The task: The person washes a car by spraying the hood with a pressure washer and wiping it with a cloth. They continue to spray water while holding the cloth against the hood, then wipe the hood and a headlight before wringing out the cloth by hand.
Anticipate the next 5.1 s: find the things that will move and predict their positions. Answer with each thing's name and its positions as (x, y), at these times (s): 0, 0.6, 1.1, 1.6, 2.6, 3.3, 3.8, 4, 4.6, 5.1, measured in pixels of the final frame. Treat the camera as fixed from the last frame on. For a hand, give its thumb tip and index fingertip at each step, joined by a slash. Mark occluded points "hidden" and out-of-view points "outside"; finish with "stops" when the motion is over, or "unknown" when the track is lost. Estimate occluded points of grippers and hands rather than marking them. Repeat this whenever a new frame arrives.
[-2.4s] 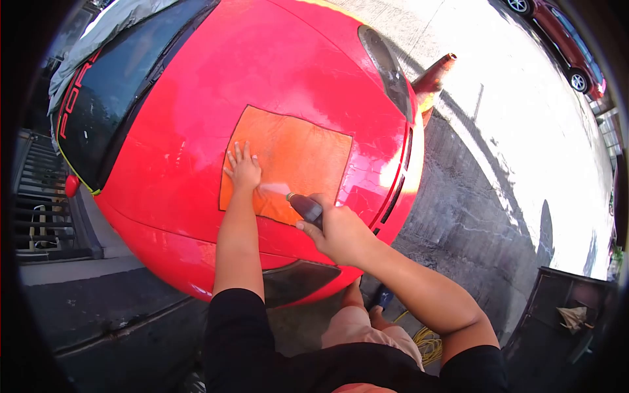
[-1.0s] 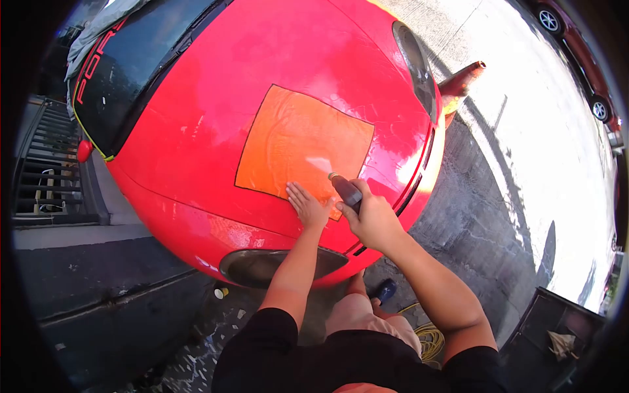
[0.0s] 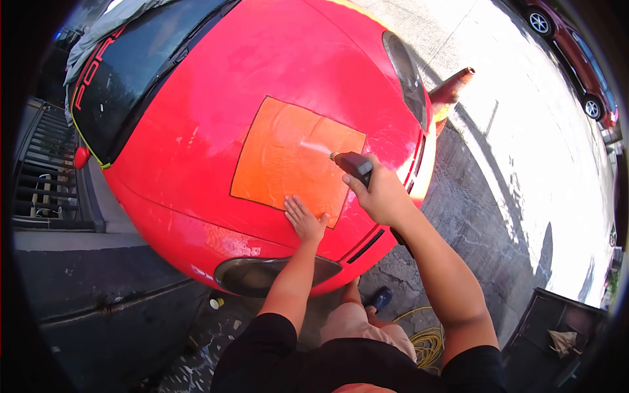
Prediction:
orange microfiber cloth: (298, 159) (298, 161) (305, 161) (341, 159) (444, 253) (509, 299) (530, 315) (533, 323) (528, 365) hidden
black pressure washer gun: (356, 166) (333, 163) (397, 180) (434, 304) (453, 349) (464, 382) outside hidden hidden hidden
left hand: (326, 215)/(292, 196) (277, 186)/(240, 178) (264, 173)/(252, 173) (293, 120)/(296, 113) (447, 219)/(450, 221) (499, 276)/(498, 275) (532, 315)/(531, 313) (543, 314)/(542, 312) (528, 369)/(528, 364) (522, 388)/(522, 385)
right hand: (347, 175)/(361, 160) (324, 174)/(341, 158) (384, 193)/(396, 179) (428, 314)/(434, 308) (451, 351)/(446, 356) (458, 385)/(462, 387) outside unknown

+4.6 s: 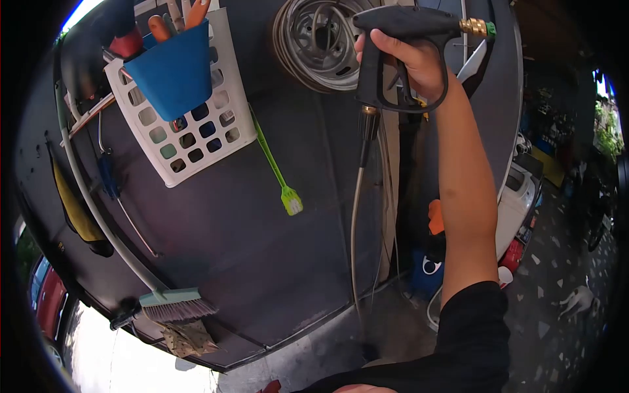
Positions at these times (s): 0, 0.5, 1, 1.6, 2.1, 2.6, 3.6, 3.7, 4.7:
orange microfiber cloth: (271, 387) hidden hidden outside outside hidden hidden hidden hidden
black pressure washer gun: (405, 39) outside outside hidden hidden hidden hidden hidden hidden
left hand: (271, 378)/(269, 381) (293, 360)/(292, 364) outside outside outside unknown
right hand: (376, 30)/(358, 38) outside outside (303, 361)/(280, 353) outside unknown

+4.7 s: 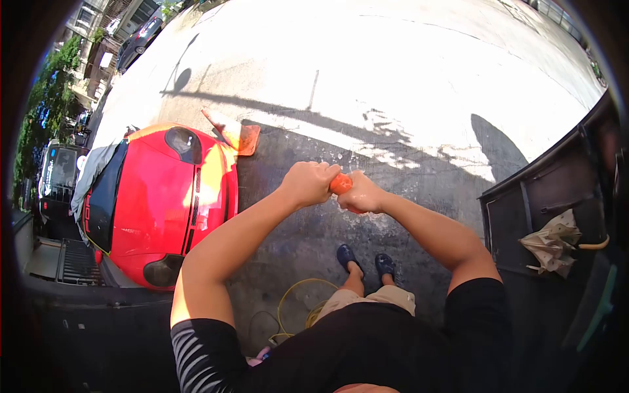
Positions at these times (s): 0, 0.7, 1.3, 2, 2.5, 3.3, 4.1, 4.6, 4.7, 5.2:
orange microfiber cloth: (340, 184) (350, 208) (358, 176) (393, 192) (354, 215) (273, 230) (182, 268) (176, 269) (167, 262) (149, 260)
left hand: (329, 187)/(335, 175) (349, 199)/(371, 216) (339, 182)/(342, 172) (382, 201)/(394, 183) (345, 208)/(366, 218) (267, 227)/(269, 217) (187, 273)/(174, 272) (180, 279)/(177, 272) (171, 269)/(169, 264) (148, 264)/(147, 264)
right hand: (345, 201)/(345, 200) (339, 174)/(347, 168) (356, 189)/(357, 186) (391, 200)/(390, 180) (362, 188)/(358, 174) (275, 253)/(273, 246) (185, 272)/(187, 265) (175, 268)/(173, 263) (167, 267)/(166, 262) (154, 256)/(150, 253)

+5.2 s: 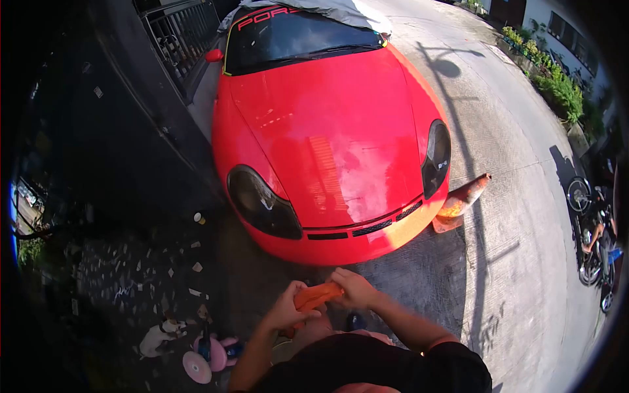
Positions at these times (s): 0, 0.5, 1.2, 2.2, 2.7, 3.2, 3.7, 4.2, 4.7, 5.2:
orange microfiber cloth: (317, 295) (297, 227) (314, 182) (274, 180) (251, 157) (231, 119) (225, 127) (230, 165) (222, 177) (215, 131)
left hand: (313, 307)/(307, 292) (282, 221)/(284, 215) (306, 177)/(303, 172) (236, 167)/(241, 163) (269, 152)/(257, 143) (241, 107)/(230, 100) (221, 120)/(211, 121) (224, 169)/(212, 164) (215, 163)/(215, 167) (215, 122)/(210, 121)
right hand: (331, 301)/(327, 284) (311, 234)/(315, 224) (323, 189)/(327, 183) (304, 183)/(300, 180) (281, 135)/(286, 126) (282, 128)/(290, 120) stops

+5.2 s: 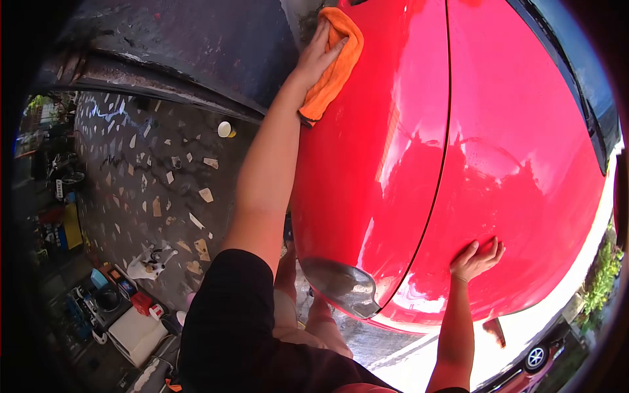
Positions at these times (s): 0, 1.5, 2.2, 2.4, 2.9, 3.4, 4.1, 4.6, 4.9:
orange microfiber cloth: (332, 64) (432, 7) (423, 246) (441, 191) (505, 41) (536, 219) (518, 154) (480, 294) (399, 322)
left hand: (351, 44)/(330, 16) outside (429, 279)/(455, 254) (469, 205)/(487, 159) (533, 73)/(543, 43) (508, 267)/(530, 263) (492, 117)/(499, 65) (477, 109)/(495, 72) (477, 110)/(497, 74)
right hand: (477, 241)/(498, 239) (475, 243)/(495, 240) (483, 250)/(496, 244) (481, 250)/(495, 246) (479, 248)/(493, 246) (481, 256)/(488, 256) (511, 94)/(526, 90) (489, 286)/(499, 291) (410, 325)/(415, 329)

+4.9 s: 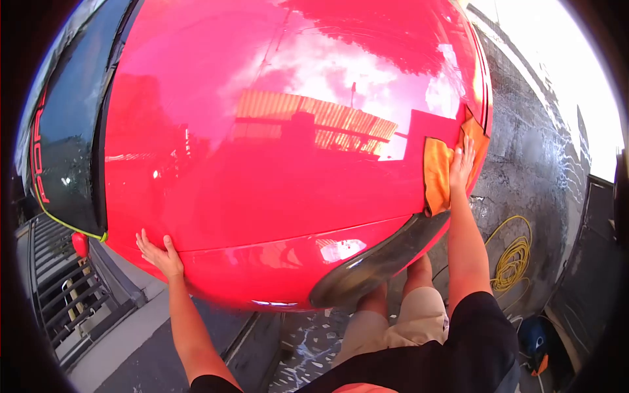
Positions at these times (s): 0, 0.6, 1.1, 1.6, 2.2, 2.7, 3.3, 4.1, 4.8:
orange microfiber cloth: (450, 165) (170, 205) (433, 186) (188, 165) outside (471, 91) (219, 99) (269, 35) (402, 57)
left hand: (166, 235)/(142, 230) (150, 250)/(137, 235) (153, 220)/(133, 218) (123, 192)/(123, 183) (130, 179)/(124, 181) (131, 180)/(122, 182) (136, 173)/(124, 179) stops
right hand: (454, 148)/(464, 133) (152, 242)/(145, 223) (430, 167)/(450, 160) (173, 207)/(157, 197) outside (475, 85)/(481, 85) (251, 157)/(241, 110) (238, 29)/(241, 6) (383, 37)/(412, 33)

